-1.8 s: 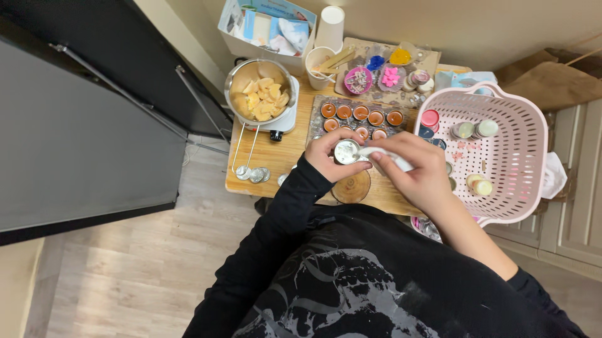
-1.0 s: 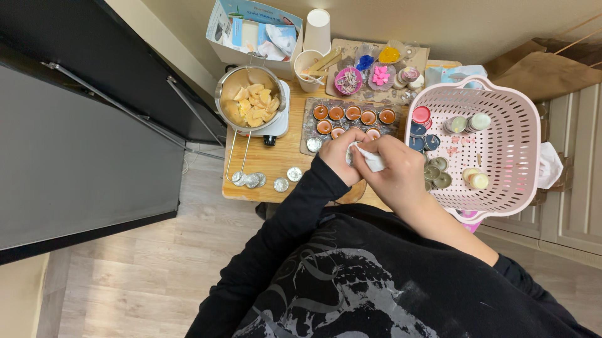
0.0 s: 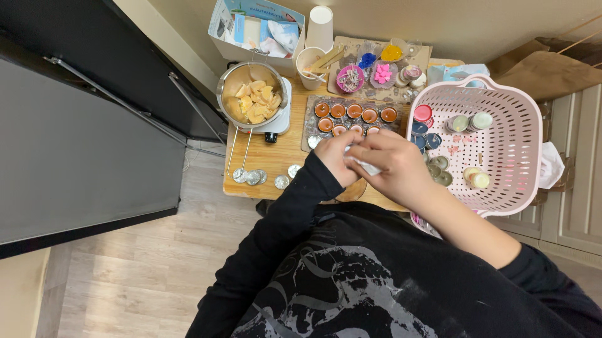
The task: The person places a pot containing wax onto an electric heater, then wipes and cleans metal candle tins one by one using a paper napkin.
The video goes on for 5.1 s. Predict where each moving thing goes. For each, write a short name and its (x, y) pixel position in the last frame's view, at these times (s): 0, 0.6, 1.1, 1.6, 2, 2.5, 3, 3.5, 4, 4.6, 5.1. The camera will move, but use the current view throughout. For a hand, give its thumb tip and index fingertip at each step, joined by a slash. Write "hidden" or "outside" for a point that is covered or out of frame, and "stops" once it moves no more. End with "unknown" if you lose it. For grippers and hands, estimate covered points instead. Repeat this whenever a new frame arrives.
white paper napkin: (363, 163) (370, 158) (366, 165) (372, 160) (391, 139) (383, 143) (375, 147) (368, 150) (372, 155) (402, 148) (430, 157)
metal candle tin: hidden (355, 161) (353, 156) (351, 151) (347, 147) (353, 152) (352, 153) (353, 150) (349, 149) (354, 144) (374, 153)
left hand: (369, 163)/(364, 142) (363, 163)/(360, 132) (354, 158)/(357, 142) (360, 150)/(356, 136) (363, 153)/(354, 133) (364, 168)/(362, 143) (363, 168)/(359, 141) (360, 154)/(356, 138) (357, 152)/(353, 134) (362, 157)/(358, 130) (377, 165)/(378, 142)
right hand: (347, 166)/(348, 156) (361, 154)/(357, 142) (357, 163)/(360, 159) (369, 149)/(362, 151) (376, 136)/(379, 129) (381, 159)/(357, 140) (375, 167)/(356, 155) (355, 157)/(353, 153) (368, 144)/(364, 149) (404, 135)/(396, 140) (434, 145)/(428, 150)

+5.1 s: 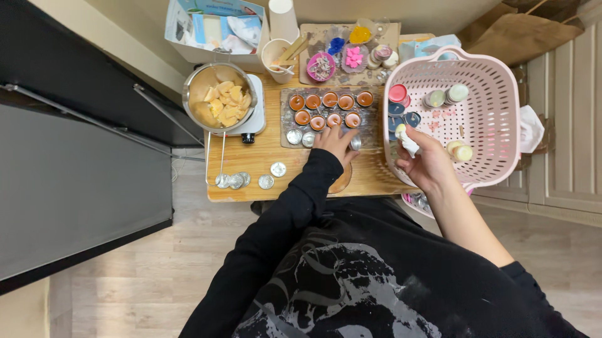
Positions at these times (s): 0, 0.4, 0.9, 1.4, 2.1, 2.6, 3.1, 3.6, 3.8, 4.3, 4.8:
white paper napkin: (407, 141) (411, 144) (399, 143) (344, 155) (343, 153) (370, 145) (370, 154) (373, 154) (369, 153) (381, 149) (339, 155)
metal candle tin: (278, 169) (278, 169) (278, 169) (277, 170) (303, 158) (326, 149) (326, 148) (320, 151) (319, 149) (325, 150) (338, 156)
left hand: (358, 154)/(356, 131) (359, 153)/(363, 128) (343, 154)/(337, 131) (280, 179)/(265, 164) (307, 169)/(295, 147) (335, 164)/(334, 140) (351, 163)/(336, 139) (351, 160)/(332, 143) (351, 158)/(330, 140) (353, 162)/(331, 140) (355, 167)/(347, 138)
right hand: (410, 128)/(405, 134) (414, 132)/(409, 137) (401, 130)/(397, 137) (346, 148)/(338, 150) (336, 147)/(330, 147) (357, 147)/(362, 140) (363, 156)/(361, 155) (364, 156)/(356, 148) (371, 159)/(352, 148) (366, 159)/(362, 139) (346, 162)/(336, 147)

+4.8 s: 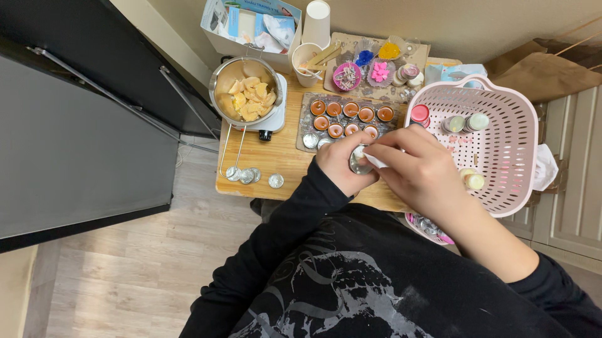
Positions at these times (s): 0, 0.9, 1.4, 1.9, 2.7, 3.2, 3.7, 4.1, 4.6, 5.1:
white paper napkin: (371, 158) (357, 168) (352, 163) (343, 162) (370, 148) (340, 155) (346, 155) (377, 139) (373, 150) (371, 153)
metal candle tin: (360, 161) (347, 166) (341, 162) (336, 161) (328, 152) (334, 156) (329, 151) (294, 146) (303, 154) (303, 155)
left hand: (380, 173)/(376, 143) (365, 169)/(355, 152) (362, 164)/(352, 148) (357, 166)/(345, 152) (340, 165)/(336, 138) (337, 165)/(337, 140) (333, 159)/(328, 135) (311, 152)/(294, 136) (312, 161)/(301, 144) (307, 163)/(298, 140)
right hand: (376, 166)/(370, 149) (359, 173)/(346, 168) (342, 164)/(337, 158) (342, 162)/(335, 153) (355, 151)/(353, 144) (340, 163)/(342, 159) (338, 153)/(339, 159) (371, 136)/(366, 137) (366, 147)/(365, 153) (364, 150)/(364, 155)

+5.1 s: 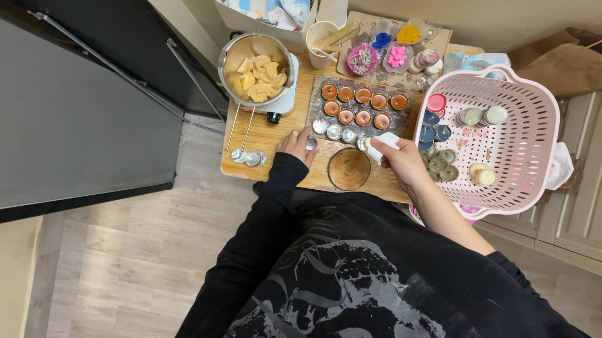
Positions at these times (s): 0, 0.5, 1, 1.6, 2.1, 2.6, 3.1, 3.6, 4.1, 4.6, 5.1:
white paper napkin: (382, 145) (389, 144) (407, 145) (409, 147) (413, 151) (402, 146) (404, 146) (408, 147) (406, 148) (378, 144) (364, 146)
metal candle tin: (334, 131) (334, 131) (334, 131) (334, 131) (336, 130) (270, 59) (308, 102) (335, 131) stops
left hand: (314, 152)/(307, 127) (338, 146)/(332, 137) (244, 50)/(256, 47) (341, 118)/(338, 113) (329, 126)/(329, 122) (265, 51)/(256, 50) (266, 55)/(260, 54) (335, 119)/(333, 119) (333, 124)/(329, 114) (281, 160)/(270, 146) (265, 163)/(243, 158)
right hand: (374, 142)/(374, 147) (380, 140)/(379, 146) (398, 140)/(395, 145) (402, 141)/(399, 145) (407, 145)/(403, 147) (394, 139)/(391, 143) (398, 140)/(394, 144) (401, 141)/(397, 145) (399, 142)/(396, 146) (370, 139)/(369, 145) (356, 142)/(355, 147)

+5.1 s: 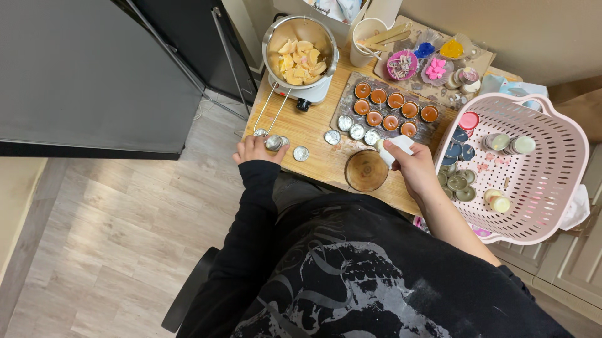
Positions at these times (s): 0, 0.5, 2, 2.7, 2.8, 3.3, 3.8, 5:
white paper napkin: (395, 149) (395, 149) (423, 163) (422, 156) (417, 150) (409, 152) (414, 144) (416, 144)
metal candle tin: (274, 143) (277, 142) (404, 155) (405, 143) (404, 145) (399, 151) (404, 142) (400, 141)
left hand: (288, 148)/(267, 139) (289, 148)/(273, 136) (414, 176)/(425, 147) (419, 167)/(422, 140) (414, 171)/(422, 146) (405, 174)/(407, 162) (421, 160)/(414, 137) (407, 145)/(412, 127)
right hand: (388, 143)/(385, 148) (387, 143)/(384, 148) (428, 176)/(419, 158) (427, 158)/(424, 144) (431, 164)/(422, 147) (430, 172)/(416, 146) (421, 156)/(418, 150) (425, 144)/(413, 142)

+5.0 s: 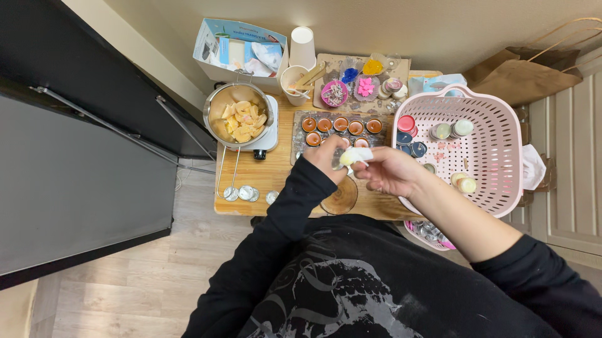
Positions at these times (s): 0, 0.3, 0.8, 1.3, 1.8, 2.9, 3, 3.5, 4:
white paper napkin: (356, 157) (383, 144) (381, 152) (369, 150) (374, 147) (333, 172) (338, 177) (353, 165) (343, 167)
left hand: (347, 160)/(344, 145) (360, 166)/(349, 149) (372, 175)/(360, 150) (365, 165)/(354, 146) (367, 176)/(347, 154) (356, 174)/(350, 154) (357, 177)/(352, 154) stops
right hand: (363, 154)/(353, 156) (391, 138)/(377, 146) (387, 146)/(369, 157) (376, 151)/(367, 146) (375, 153)/(369, 148) (344, 177)/(333, 166) (346, 179)/(337, 172) (367, 165)/(354, 154) (359, 172)/(351, 161)

